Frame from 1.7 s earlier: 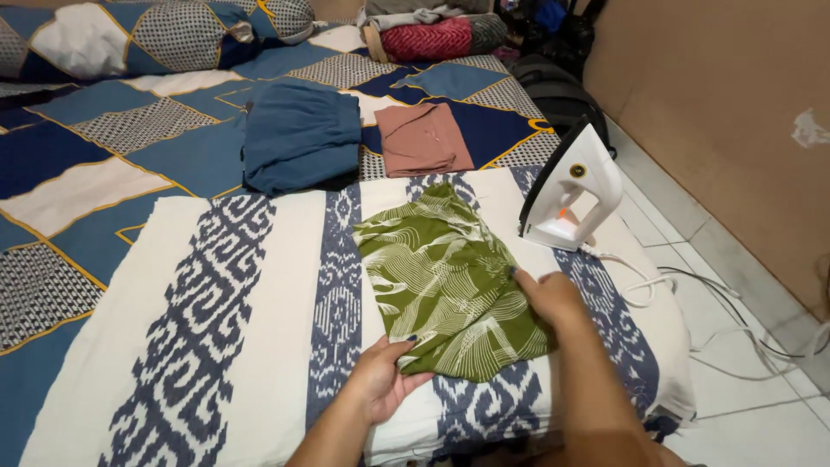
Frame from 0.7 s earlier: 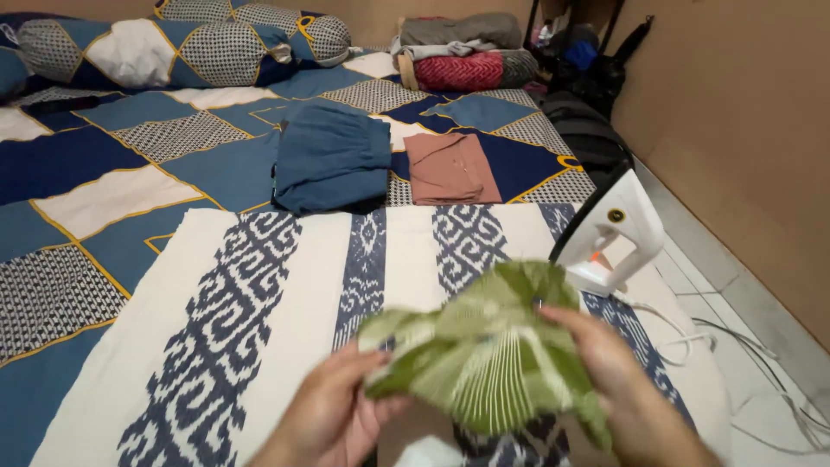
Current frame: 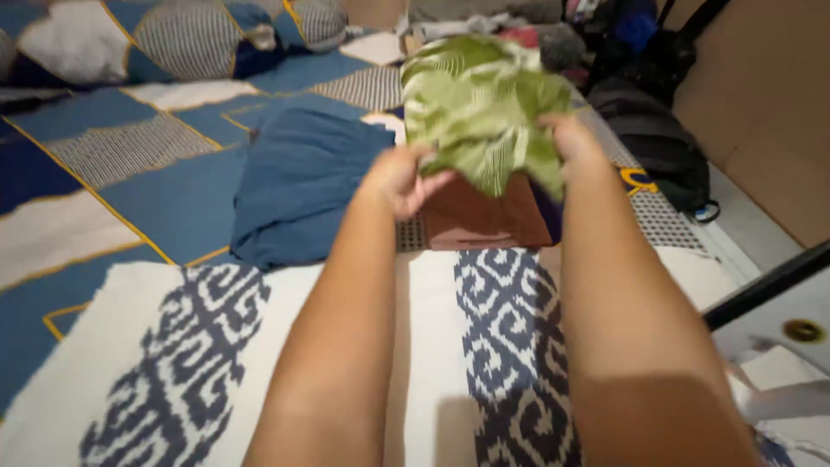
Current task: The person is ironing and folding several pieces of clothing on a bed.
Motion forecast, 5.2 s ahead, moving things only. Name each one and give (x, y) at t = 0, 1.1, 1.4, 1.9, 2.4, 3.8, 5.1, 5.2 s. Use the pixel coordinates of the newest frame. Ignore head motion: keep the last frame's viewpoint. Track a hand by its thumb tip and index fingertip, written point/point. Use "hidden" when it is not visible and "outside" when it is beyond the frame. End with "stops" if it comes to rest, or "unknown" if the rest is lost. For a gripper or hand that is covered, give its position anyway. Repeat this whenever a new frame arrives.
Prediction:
green leaf-patterned garment: (485, 114) (470, 186) stops
left hand: (431, 147)/(441, 142) outside outside unknown
right hand: (539, 121)/(529, 125) outside outside outside unknown

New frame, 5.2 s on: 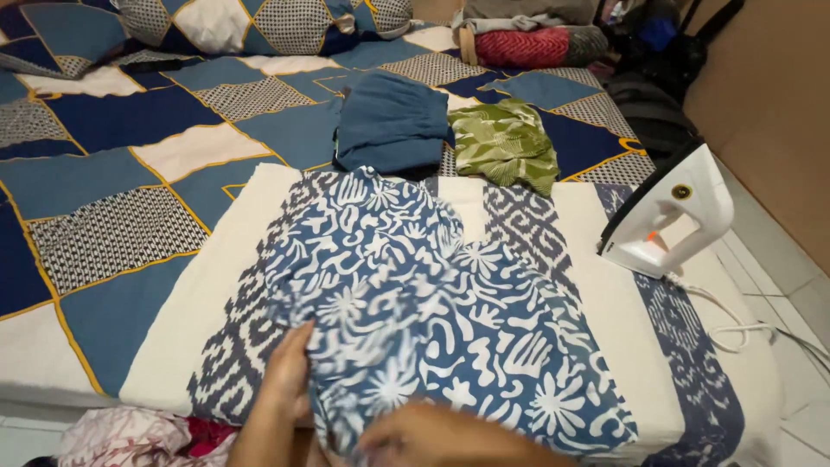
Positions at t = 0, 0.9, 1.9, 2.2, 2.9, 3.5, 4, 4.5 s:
blue and white floral shorts: (434, 324) (401, 338) (475, 349) (462, 345) (432, 282) (446, 300) (441, 332) (445, 336)
left hand: (310, 322)/(329, 321) (308, 348)/(306, 345) (364, 269)/(354, 272) (350, 272)/(336, 280) (338, 219)/(324, 228) (333, 293)/(340, 304) (334, 301)/(355, 308) (338, 309)/(350, 311)

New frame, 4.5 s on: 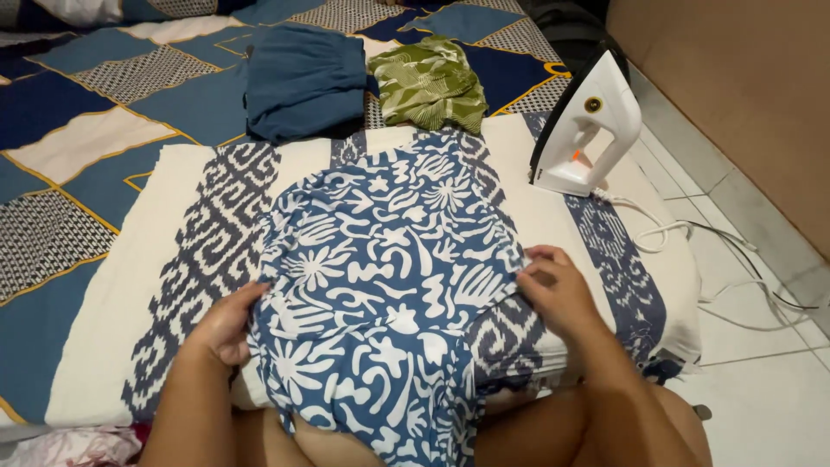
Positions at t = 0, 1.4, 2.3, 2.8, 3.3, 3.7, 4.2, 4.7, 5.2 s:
blue and white floral shorts: (383, 292) (387, 291) (396, 261) (396, 263) (396, 257) (400, 254) (394, 248) (388, 246) (395, 244)
white electric iron: (586, 126) (586, 126) (584, 113) (434, 179) (452, 169) (411, 167) (435, 149) (377, 158) (443, 138)
left hand: (266, 285)/(282, 285) (260, 259)/(249, 265) (255, 237)/(258, 244) (254, 236)/(261, 242) (255, 231)/(268, 239) (261, 211)/(262, 232) (260, 210)/(262, 228) (262, 214)/(270, 225) (261, 213)/(272, 223)
right hand: (517, 280)/(520, 282) (408, 248)/(414, 220) (597, 123)/(619, 117) (420, 173)/(425, 162) (440, 158)/(447, 148) (402, 155)/(410, 150) (421, 142)/(431, 132) (366, 149)/(371, 140) (436, 130)/(444, 118)

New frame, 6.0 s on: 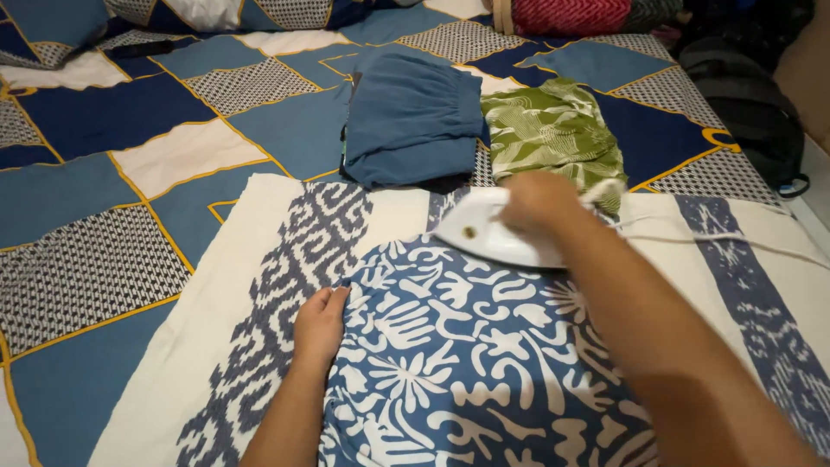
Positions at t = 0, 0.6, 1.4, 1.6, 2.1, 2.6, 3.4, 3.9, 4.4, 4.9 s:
blue and white floral shorts: (482, 357) (489, 373) (484, 426) (479, 426) (486, 422) (480, 425) (473, 432) outside (507, 462) (521, 456)
white electric iron: (506, 231) (512, 259) (536, 366) (440, 358) (677, 406) (513, 443) outside (715, 452) (696, 401) (704, 431)
left hand: (343, 289)/(350, 303) (341, 291)/(349, 297) (330, 345)/(338, 346) (325, 346)/(329, 342) (327, 346)/(334, 344) (327, 343)/(328, 349) (329, 393)/(331, 393) outside outside outside
right hand: (504, 227)/(510, 211) (512, 252)/(521, 237) (531, 350)/(539, 324) (430, 344)/(452, 325) (662, 383)/(679, 365) (495, 432)/(513, 406) outside/(665, 435) (725, 440)/(717, 408) (704, 389)/(708, 367) (722, 421)/(712, 392)

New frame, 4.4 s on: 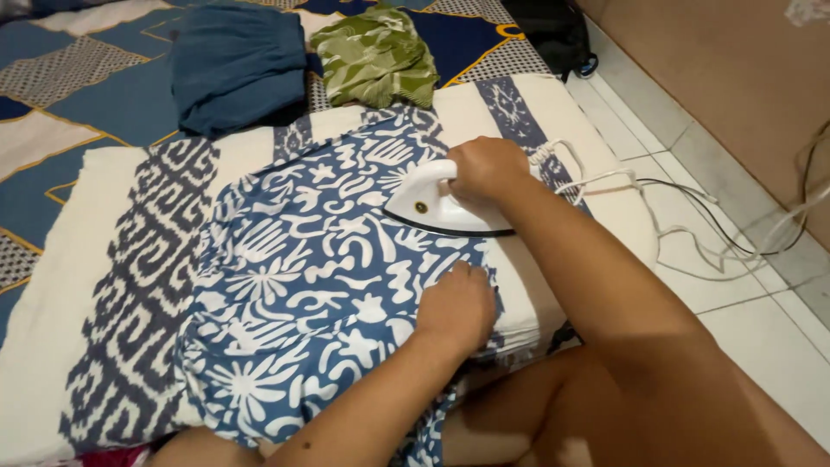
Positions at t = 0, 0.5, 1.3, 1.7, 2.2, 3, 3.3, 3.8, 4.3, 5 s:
blue and white floral shorts: (331, 279) (335, 269) (330, 282) (335, 288) (339, 282) (327, 304) (340, 311) (330, 311) (334, 316) (330, 304)
white electric iron: (450, 201) (451, 215) (483, 274) (484, 272) (454, 257) (296, 268) (266, 283) (259, 278) (305, 286) (290, 266)
left hand: (488, 295)/(474, 287) (506, 333)/(492, 288) (411, 395)/(404, 384) (232, 309)/(204, 298) (195, 299)/(186, 319) (178, 308)/(181, 313) (192, 283)/(195, 291) (175, 291)/(176, 291) (180, 288)/(179, 293) (176, 280)/(176, 285)
right hand: (450, 190)/(454, 176) (456, 203)/(453, 189) (488, 258)/(484, 246) (492, 261)/(487, 247) (463, 254)/(463, 235) (299, 263)/(303, 246) (266, 273)/(272, 254) (253, 272)/(260, 251) (304, 272)/(313, 250) (286, 255)/(304, 241)

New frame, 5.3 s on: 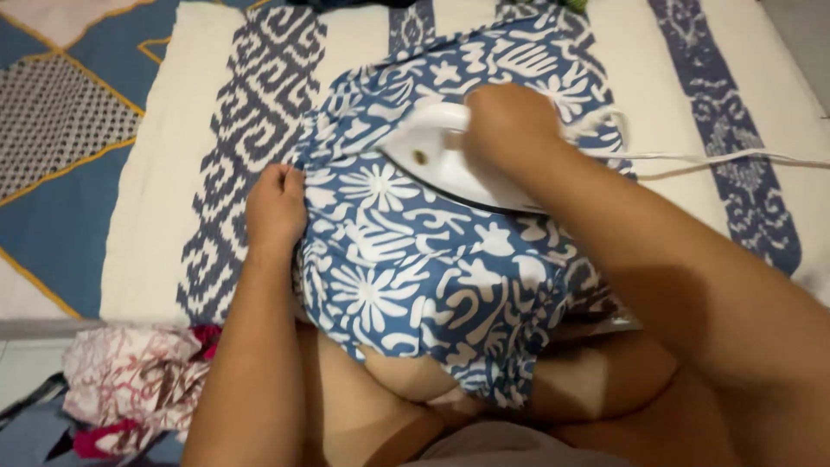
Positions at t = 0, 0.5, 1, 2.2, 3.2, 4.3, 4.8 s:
blue and white floral shorts: (447, 214) (451, 214) (446, 193) (489, 160) (460, 205) (451, 229) (452, 218)
white electric iron: (456, 160) (642, 161) (391, 90) (745, 4) (739, 58) stops
left hand: (296, 170)/(293, 175) (309, 132)/(313, 155) (298, 125)/(292, 130) (378, 99)/(354, 71) (301, 248)/(285, 255) (289, 258)/(303, 270) (307, 278)/(305, 293)
right hand: (448, 147)/(471, 128) (638, 143)/(658, 128) (386, 86)/(395, 66) (765, 29)/(776, 24) (696, 135)/(749, 117) (595, 304)/(604, 291) (531, 324)/(548, 308)

